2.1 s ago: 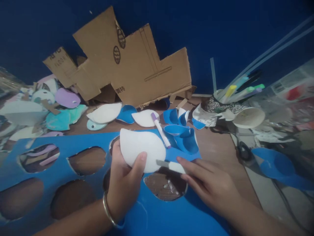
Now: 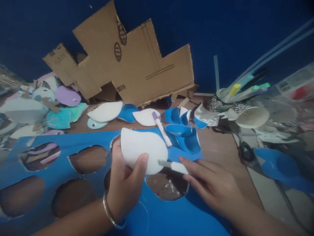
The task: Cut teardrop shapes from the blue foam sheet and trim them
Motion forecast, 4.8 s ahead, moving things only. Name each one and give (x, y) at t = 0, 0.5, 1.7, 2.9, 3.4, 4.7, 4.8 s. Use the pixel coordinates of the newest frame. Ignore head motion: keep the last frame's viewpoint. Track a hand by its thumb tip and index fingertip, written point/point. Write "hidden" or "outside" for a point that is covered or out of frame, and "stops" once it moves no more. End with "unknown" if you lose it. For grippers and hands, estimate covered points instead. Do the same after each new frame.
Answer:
left hand: (145, 151)/(130, 134) (147, 153)/(133, 135) (145, 151)/(134, 135) (146, 152)/(137, 137) (146, 152)/(137, 137) (146, 153)/(139, 139) (147, 153)/(139, 140)

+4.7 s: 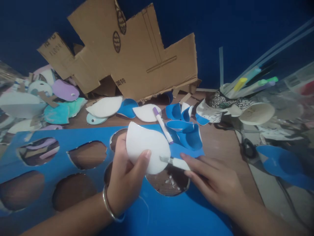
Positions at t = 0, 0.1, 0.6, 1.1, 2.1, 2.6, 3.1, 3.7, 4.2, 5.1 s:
white utility knife: (181, 164) (181, 164) (182, 164) (182, 164) (182, 165) (181, 164) (182, 164) (182, 162) (182, 162) (199, 140)
left hand: (146, 149)/(139, 135) (147, 149)/(139, 135) (146, 150)/(138, 134) (146, 150)/(137, 134) (145, 149)/(132, 126) (146, 153)/(133, 127) (148, 150)/(138, 129) (146, 149)/(137, 130) (148, 150)/(137, 129) (148, 140)/(138, 126)
right hand: (189, 171)/(181, 157) (189, 171)/(181, 157) (190, 171)/(181, 156) (190, 170)/(181, 156) (190, 171)/(181, 156) (191, 171)/(182, 156) (190, 170)/(182, 156) (190, 169)/(181, 154) (191, 168)/(181, 154) (203, 146)/(197, 154)

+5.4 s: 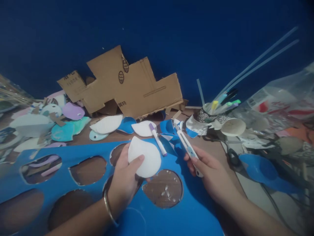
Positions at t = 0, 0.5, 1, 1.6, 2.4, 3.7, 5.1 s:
white utility knife: (187, 146) (190, 146) (193, 147) (191, 147) (171, 173) (169, 180) (168, 180)
left hand: (146, 153)/(136, 141) (146, 154)/(138, 142) (146, 154)/(139, 142) (146, 154)/(139, 142) (141, 144)/(139, 140) (133, 146)/(135, 144) (135, 148)/(134, 148)
right hand: (189, 155)/(186, 159) (192, 153)/(189, 156) (196, 152)/(195, 163) (195, 151)/(196, 166) (186, 177)/(175, 167) (184, 182)/(173, 172) (185, 182)/(175, 173)

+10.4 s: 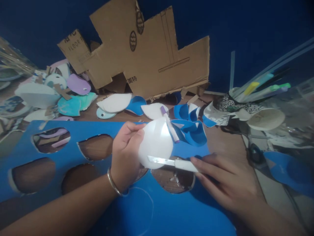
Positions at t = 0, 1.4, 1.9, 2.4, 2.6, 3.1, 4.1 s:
white teardrop foam piece: (156, 144) (161, 153) stops
white utility knife: (182, 165) (193, 143) stops
left hand: (144, 129)/(144, 131) (155, 137)/(153, 133) stops
right hand: (201, 170)/(191, 159) (204, 149)/(197, 143) (205, 149)/(199, 143) stops

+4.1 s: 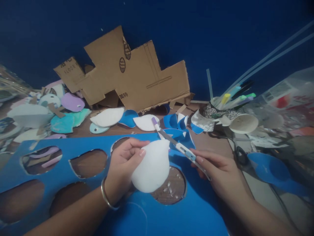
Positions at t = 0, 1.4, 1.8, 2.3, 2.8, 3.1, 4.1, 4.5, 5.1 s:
white teardrop foam piece: (152, 167) (152, 166) (153, 166) (152, 159) (150, 146) (147, 151) (148, 156) (145, 158) (144, 159)
white utility knife: (184, 151) (185, 151) (186, 151) (189, 150) (173, 171) (173, 171) (174, 178) stops
left hand: (146, 149)/(145, 147) (146, 149)/(146, 147) (147, 150)/(147, 148) (144, 144)/(142, 141) (140, 140)/(136, 136) (142, 148)/(147, 133) (130, 162)/(151, 131) (128, 163)/(149, 131) (125, 163)/(150, 132)
right hand: (194, 156)/(190, 150) (196, 157)/(192, 151) (196, 157)/(192, 152) (199, 157)/(192, 150) (190, 174)/(181, 167) (189, 175)/(180, 168) (192, 185)/(177, 173) (193, 186)/(177, 173) (193, 186)/(178, 176)

